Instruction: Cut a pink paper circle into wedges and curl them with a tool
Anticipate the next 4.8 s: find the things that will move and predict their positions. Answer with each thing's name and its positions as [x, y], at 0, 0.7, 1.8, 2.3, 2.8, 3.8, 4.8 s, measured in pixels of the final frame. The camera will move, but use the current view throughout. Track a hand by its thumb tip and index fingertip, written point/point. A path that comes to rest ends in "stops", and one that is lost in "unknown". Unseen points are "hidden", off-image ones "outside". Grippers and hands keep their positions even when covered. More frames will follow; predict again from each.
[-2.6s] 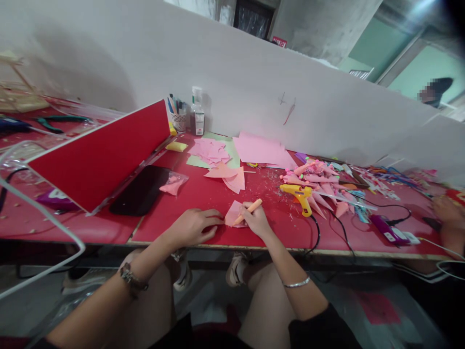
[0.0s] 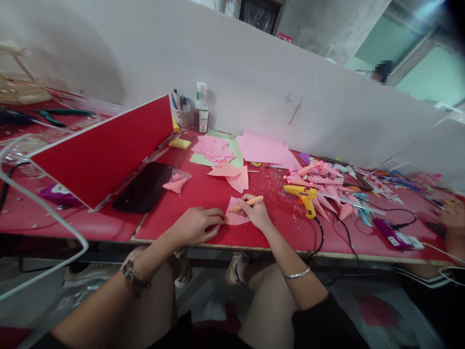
orange marker pen: [248, 204] [256, 204] [250, 199] [255, 202] [253, 212] [246, 191] [256, 211]
right hand: [239, 200]/[241, 208] [247, 197]/[244, 206] [243, 194]/[243, 203] [248, 196]/[247, 206] [246, 207]/[247, 217] [240, 187]/[242, 195] [250, 207]/[252, 216]

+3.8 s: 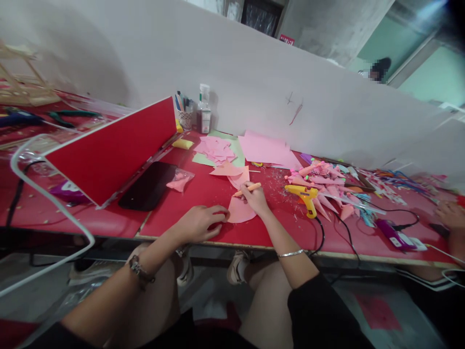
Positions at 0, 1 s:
orange marker pen: [248, 190] [257, 210]
right hand: [241, 186]/[243, 194] [251, 205]/[253, 215]

